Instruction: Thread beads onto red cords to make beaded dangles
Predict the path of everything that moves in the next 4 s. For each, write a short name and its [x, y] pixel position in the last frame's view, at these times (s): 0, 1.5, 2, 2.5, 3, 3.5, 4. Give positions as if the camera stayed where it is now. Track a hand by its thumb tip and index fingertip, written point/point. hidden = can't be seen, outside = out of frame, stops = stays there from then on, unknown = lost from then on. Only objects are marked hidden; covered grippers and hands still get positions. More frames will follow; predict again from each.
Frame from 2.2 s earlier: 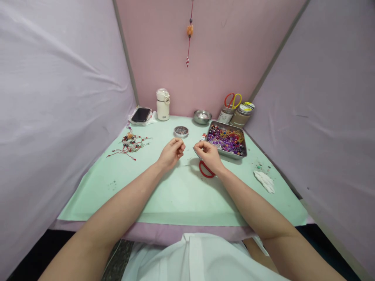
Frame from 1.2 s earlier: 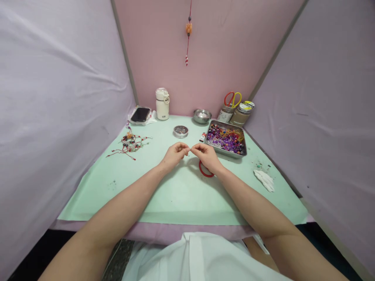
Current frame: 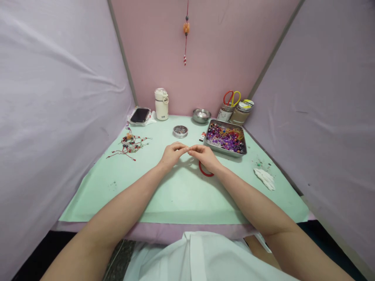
thin thread with small clear beads: [188, 151] [183, 156] [184, 155] [189, 150] stops
left hand: [190, 148]/[189, 150] [177, 137]/[175, 138] [178, 137]/[176, 139] [192, 150]/[191, 152] [193, 150]/[191, 152] [192, 149]/[191, 151] [191, 148]/[189, 149]
right hand: [188, 152]/[188, 151] [186, 157]/[184, 155] [185, 156]/[185, 154] [191, 149]/[190, 149] [193, 146]/[193, 148] [192, 148]/[191, 150] [194, 146]/[195, 148]

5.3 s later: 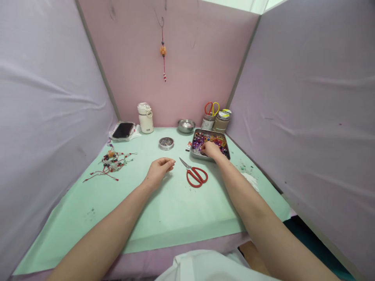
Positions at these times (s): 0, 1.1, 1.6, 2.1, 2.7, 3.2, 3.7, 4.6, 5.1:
right hand: [203, 152]/[202, 153] [179, 153]/[179, 151] [177, 155]/[177, 153] [177, 156]/[177, 154] [176, 157]/[175, 155] [181, 152]/[180, 151] [207, 149]/[205, 150] [199, 145]/[196, 144] [179, 152]/[179, 149]

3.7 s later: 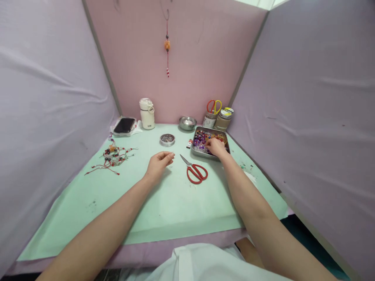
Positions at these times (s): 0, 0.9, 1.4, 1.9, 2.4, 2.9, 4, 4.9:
right hand: [208, 146]/[206, 148] [200, 142]/[197, 141] [180, 149]/[180, 146] [179, 149]/[181, 147] [178, 150]/[180, 148] [178, 151]/[179, 148] [175, 153]/[173, 152] [175, 152]/[175, 154]

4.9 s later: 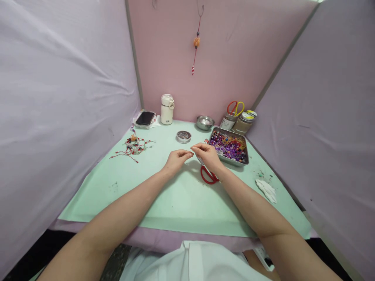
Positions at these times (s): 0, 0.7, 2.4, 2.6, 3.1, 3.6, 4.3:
right hand: [193, 148]/[192, 150] [192, 149]/[191, 151] [219, 150]/[219, 152] [220, 148]/[219, 149] [201, 146]/[200, 144] [196, 149]/[196, 146] [195, 149]/[196, 147]

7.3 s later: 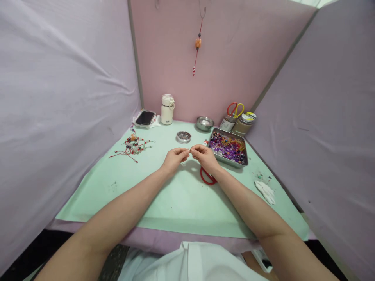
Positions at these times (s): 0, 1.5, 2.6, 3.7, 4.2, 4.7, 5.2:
left hand: [192, 150]/[190, 153] [190, 150]/[189, 150] [190, 151]/[190, 152] [192, 153]/[190, 155] [190, 152]/[189, 153] [187, 151]/[188, 153] [183, 145]/[182, 148]

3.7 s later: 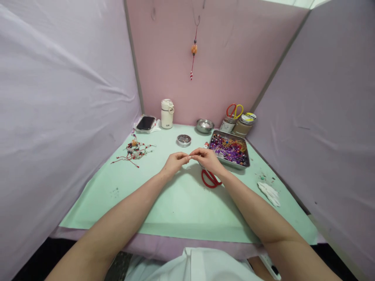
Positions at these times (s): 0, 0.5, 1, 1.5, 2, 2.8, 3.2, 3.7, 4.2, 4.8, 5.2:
left hand: [192, 156]/[191, 159] [190, 155]/[190, 156] [187, 154]/[189, 157] [183, 149]/[183, 152] [183, 151]/[184, 155] [192, 156]/[192, 160] [194, 158]/[193, 159] [193, 157]/[192, 158] [193, 157]/[192, 159] [192, 156]/[192, 157] [190, 154]/[190, 155]

